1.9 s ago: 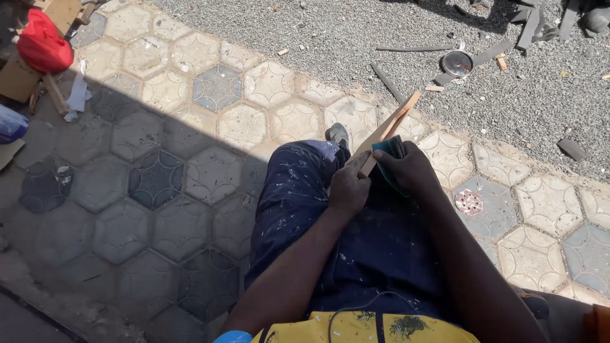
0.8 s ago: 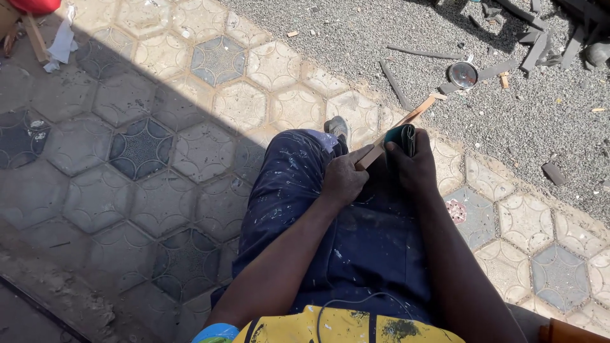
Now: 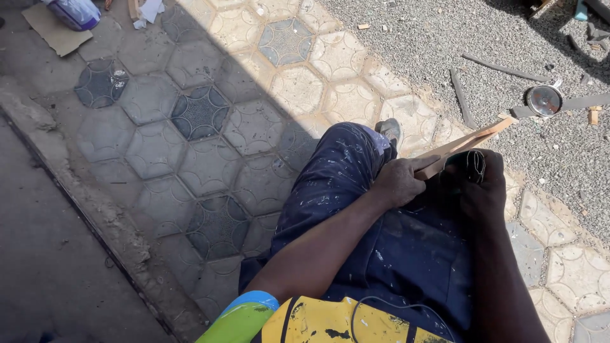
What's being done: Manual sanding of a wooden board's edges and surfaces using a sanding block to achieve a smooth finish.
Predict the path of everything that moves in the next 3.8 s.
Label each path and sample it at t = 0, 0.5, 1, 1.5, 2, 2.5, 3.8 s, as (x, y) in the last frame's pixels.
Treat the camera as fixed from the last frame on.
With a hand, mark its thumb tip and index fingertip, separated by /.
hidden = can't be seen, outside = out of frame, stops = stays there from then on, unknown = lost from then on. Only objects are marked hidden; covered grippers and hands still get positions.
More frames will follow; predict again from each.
light brown wooden board: (459, 149) (459, 148) (469, 149) (470, 146) (464, 152) (472, 145) (472, 148)
folded dark and teal sandpaper: (466, 167) (457, 170) (452, 167) (452, 168) (476, 154) stops
left hand: (417, 187)/(436, 159) (416, 184)/(433, 159) (431, 178)/(441, 161) (442, 168)/(446, 156) (430, 180)/(445, 158) (433, 180)/(449, 154) (438, 178)/(452, 155)
right hand: (452, 173)/(465, 159) (445, 175)/(454, 161) (456, 170)/(447, 150) (446, 169)/(449, 149) (470, 155)/(475, 145) (478, 146)/(478, 155) (476, 141)/(480, 163)

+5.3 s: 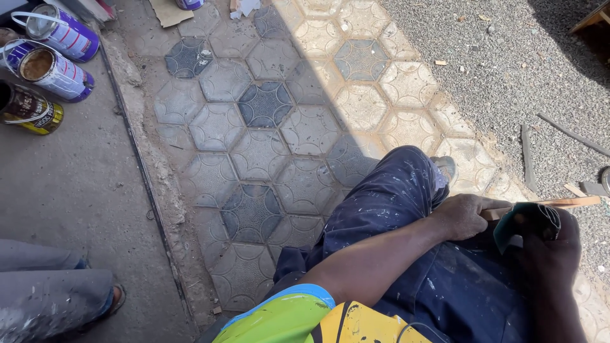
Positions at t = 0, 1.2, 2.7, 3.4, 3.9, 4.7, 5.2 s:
light brown wooden board: (537, 205) (539, 207) (499, 218) (510, 227) (500, 224) (494, 225) (505, 225)
folded dark and teal sandpaper: (526, 222) (512, 223) (503, 260) (508, 269) (535, 255) (553, 243) (516, 265)
left hand: (484, 226)/(507, 207) (477, 227)/(500, 210) (488, 239)/(494, 240) (511, 258)/(507, 226) (507, 257)/(503, 225) (488, 261)/(501, 227) (519, 254)/(509, 230)
right hand: (525, 230)/(535, 215) (508, 224)/(521, 212) (499, 245)/(500, 259) (507, 259)/(506, 267) (519, 253)/(524, 263) (542, 247)/(554, 256) (502, 267)/(509, 277)

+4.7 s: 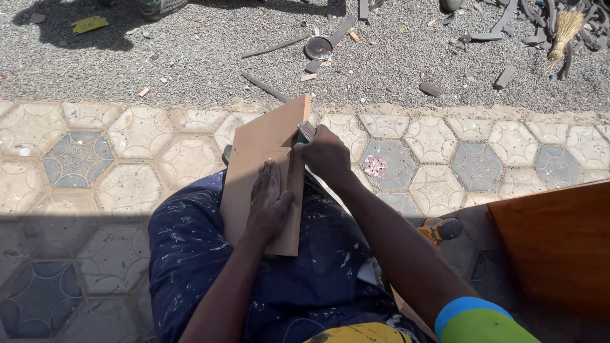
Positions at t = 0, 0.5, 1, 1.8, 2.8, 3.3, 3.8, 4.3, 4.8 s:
folded dark and teal sandpaper: (304, 136) (300, 180) (298, 164) (297, 161) (297, 159) (299, 132) (299, 132) (297, 147) (296, 175)
left hand: (288, 196)/(274, 162) (287, 178)/(276, 162) (287, 176)/(276, 161) (281, 174)/(273, 159) (287, 178)/(272, 160) (289, 178)/(273, 161) unknown
right hand: (301, 147)/(316, 141) (293, 194)/(310, 186) (296, 178)/(309, 167) (291, 177)/(308, 166) (291, 174)/(310, 162) (299, 143)/(312, 133) (298, 144)/(313, 133) (295, 160)/(311, 147) (290, 189)/(307, 177)

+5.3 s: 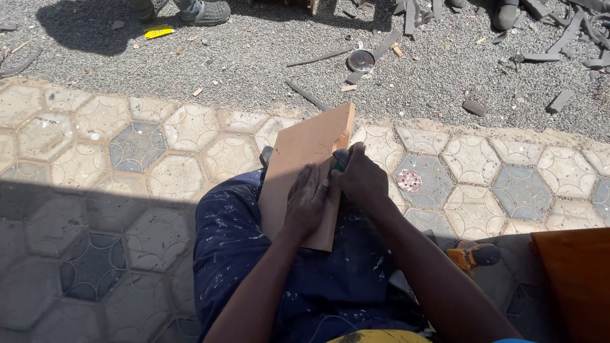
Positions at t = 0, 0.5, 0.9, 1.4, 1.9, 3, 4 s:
folded dark and teal sandpaper: (340, 160) (340, 158) (339, 160) (336, 166) (338, 181) (339, 184) (341, 186)
left hand: (327, 180)/(315, 166) (327, 180)/(313, 166) (326, 195)/(313, 167) (328, 179)/(316, 164) (326, 177)/(315, 164) (325, 187)/(336, 172) (328, 177)/(334, 168)
right hand: (335, 171)/(353, 157) (335, 170)/(351, 155) (332, 168)/(351, 159) (333, 179)/(349, 164) (334, 194)/(349, 181) (331, 192)/(350, 178) (332, 192)/(349, 175)

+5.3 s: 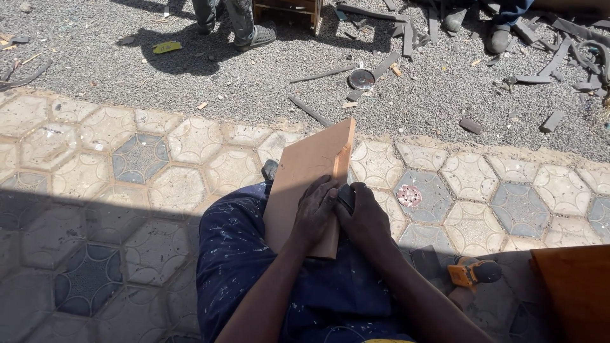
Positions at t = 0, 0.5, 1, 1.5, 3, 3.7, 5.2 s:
folded dark and teal sandpaper: (345, 198) (343, 199) (339, 197) (332, 193) (331, 192) (331, 188) (342, 176)
left hand: (335, 189)/(337, 181) (332, 191)/(339, 182) (329, 194)/(338, 183) (320, 193)/(332, 183) (315, 186)/(318, 175) (322, 184)/(334, 182) (330, 197)/(324, 172)
right hand: (337, 204)/(352, 189) (334, 209)/(350, 187) (343, 210)/(343, 195) (337, 192)/(339, 199) (328, 199)/(332, 187) (327, 201)/(337, 189) (333, 192)/(346, 173)

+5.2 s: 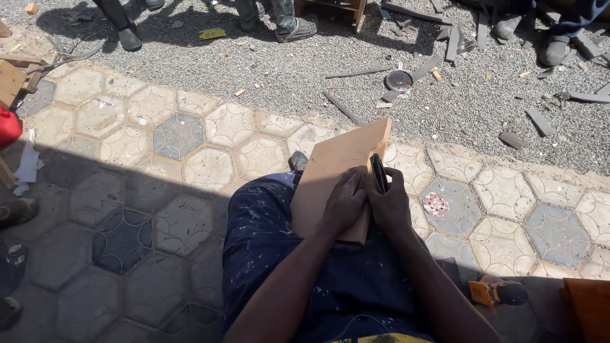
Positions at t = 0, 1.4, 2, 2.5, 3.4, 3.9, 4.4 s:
light brown wooden board: (337, 179) (342, 183) (327, 185) (325, 188) (326, 182) stops
folded dark and teal sandpaper: (378, 174) (403, 183) (388, 187) (386, 188) (387, 204) stops
left hand: (363, 194)/(359, 169) (386, 200)/(384, 176) (378, 204)/(375, 182) (374, 202)/(366, 184) (362, 191)/(362, 180) (361, 196)/(362, 180) (358, 198)/(363, 179)
right hand: (368, 189)/(382, 172) (397, 204)/(398, 197) (383, 208)/(382, 199) (379, 198)/(385, 202) (378, 206)/(392, 201) (382, 209)/(390, 205) (386, 214)/(380, 198)

